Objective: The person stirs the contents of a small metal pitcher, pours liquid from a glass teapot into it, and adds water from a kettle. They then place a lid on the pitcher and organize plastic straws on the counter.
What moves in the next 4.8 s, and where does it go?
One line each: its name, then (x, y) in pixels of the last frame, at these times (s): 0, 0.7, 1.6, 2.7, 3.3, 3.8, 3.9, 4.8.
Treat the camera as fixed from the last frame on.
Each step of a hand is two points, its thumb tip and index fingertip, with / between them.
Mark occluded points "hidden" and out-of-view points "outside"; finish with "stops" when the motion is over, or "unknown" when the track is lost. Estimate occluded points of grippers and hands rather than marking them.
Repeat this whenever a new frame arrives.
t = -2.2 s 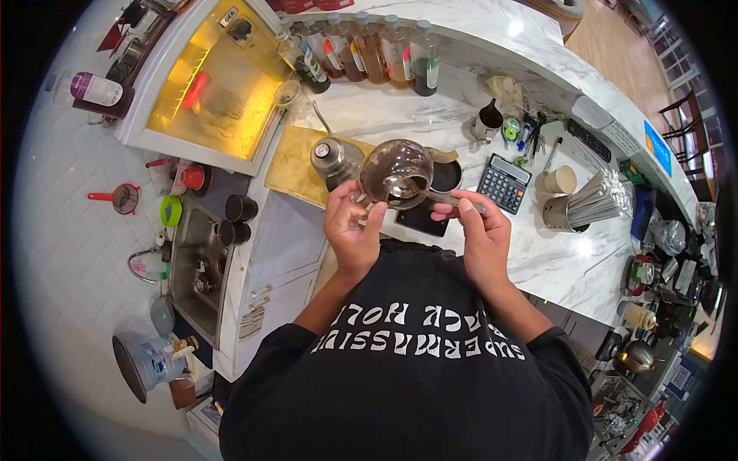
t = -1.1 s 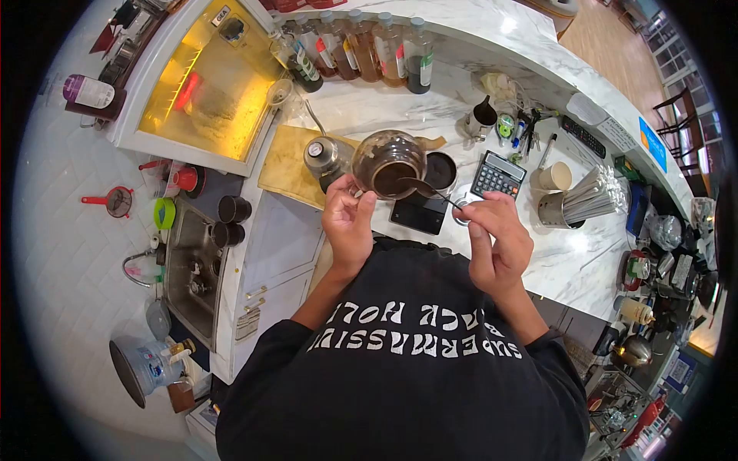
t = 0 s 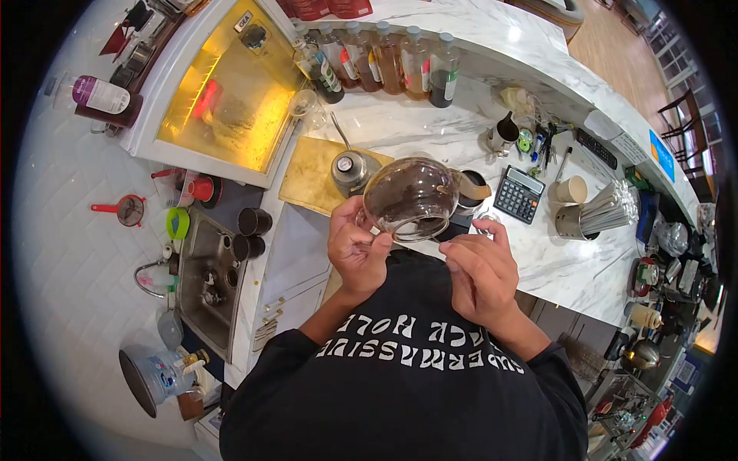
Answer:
glass teapot: (411, 198) (434, 188) (428, 148) (437, 174) (432, 160) (423, 148) (429, 140) (457, 129)
metal spoon: (431, 237) (455, 214) (483, 206) (449, 215) (466, 200) (494, 191) (503, 183) (465, 117)
left hand: (388, 233)/(372, 236) (410, 211)/(391, 214) (409, 167)/(392, 176) (409, 199)/(389, 200) (414, 181)/(397, 189) (404, 164)/(391, 177) (408, 155)/(394, 169) (446, 127)/(440, 134)
right hand: (447, 257)/(444, 245) (476, 217)/(463, 208) (497, 218)/(494, 207) (460, 235)/(457, 218) (497, 210)/(487, 200) (512, 219)/(512, 208) (522, 214)/(521, 203) (530, 154)/(527, 154)

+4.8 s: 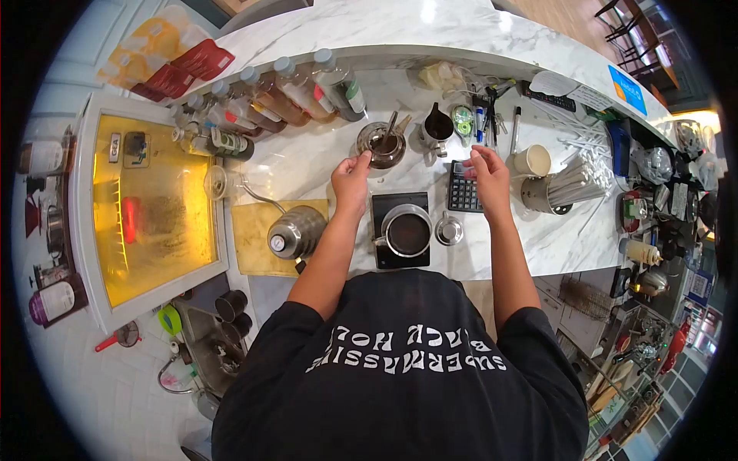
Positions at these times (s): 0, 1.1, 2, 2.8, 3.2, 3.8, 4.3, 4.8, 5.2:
metal stirring spoon: (436, 108) (449, 120) (450, 227) (414, 245) (407, 258) (416, 257) (404, 253) stops
left hand: (367, 149)/(363, 160) (345, 168)/(340, 166) (373, 226)/(369, 216) (382, 245)/(376, 237) (379, 240)/(376, 231) (377, 239)/(378, 229) (378, 236)/(377, 225) (372, 240)/(369, 229) (372, 240)/(371, 229)
right hand: (472, 150)/(469, 145) (449, 123)/(452, 120) (478, 235)/(477, 233) (429, 243)/(425, 230) (426, 258)/(418, 250) (439, 258)/(428, 249) (427, 255)/(417, 245) (436, 250)/(426, 240) (434, 252)/(424, 242)

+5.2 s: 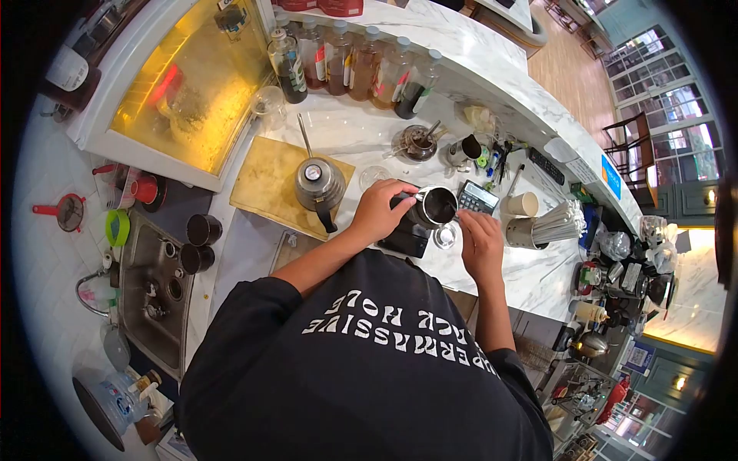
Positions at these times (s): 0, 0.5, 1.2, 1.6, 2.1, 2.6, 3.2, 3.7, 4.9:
left hand: (413, 198)/(414, 189) (413, 197)/(413, 189) (414, 198)/(415, 189) (415, 201)/(416, 191) (414, 201)/(416, 190) (416, 202)/(417, 190) (418, 205)/(418, 192) (418, 208)/(418, 191) (414, 215)/(422, 195)

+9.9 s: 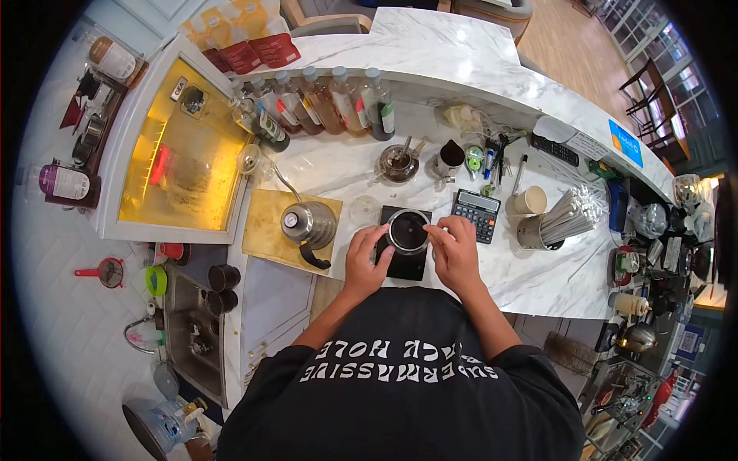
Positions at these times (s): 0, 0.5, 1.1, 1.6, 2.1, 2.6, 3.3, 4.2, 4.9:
metal stirring spoon: (421, 228) (419, 233) (425, 231) (418, 232) (424, 236) (481, 198) (466, 155) (452, 140) (452, 140)
left hand: (390, 246)/(385, 223) (391, 247)/(386, 223) (389, 244)/(386, 223) (384, 237)/(385, 222) (377, 236)/(374, 222) (372, 248)/(369, 236) (368, 237)/(367, 224) (325, 261)/(322, 248) (249, 263)/(249, 253)
right hand: (431, 238)/(427, 226) (432, 240)/(427, 231) (438, 240)/(432, 228) (429, 242)/(424, 231) (438, 242)/(432, 234) (507, 201)/(495, 194) (460, 155)/(463, 150) (414, 253)/(420, 230) (301, 249)/(311, 251)

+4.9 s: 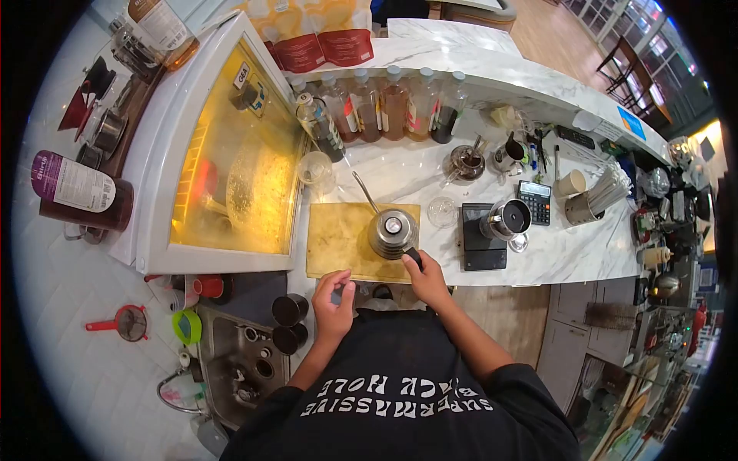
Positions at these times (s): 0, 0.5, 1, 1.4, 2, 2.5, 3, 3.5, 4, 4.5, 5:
steel gooseneck kettle: (393, 232) (407, 252) (517, 310) (556, 307) (565, 285) (574, 276) (575, 277) (581, 271) (581, 282) (575, 275) hidden
left hand: (349, 282)/(347, 271) (343, 280)/(341, 270) (407, 270)/(406, 260) (432, 252)/(431, 238) unknown
right hand: (402, 257)/(406, 259) (429, 271)/(437, 288) (537, 340)/(542, 347) (574, 329)/(578, 339) (584, 302)/(591, 309) (588, 295)/(598, 300) (589, 295)/(600, 299) (595, 291)/(606, 295) (595, 300)/(606, 305) (592, 295)/(602, 300) unknown

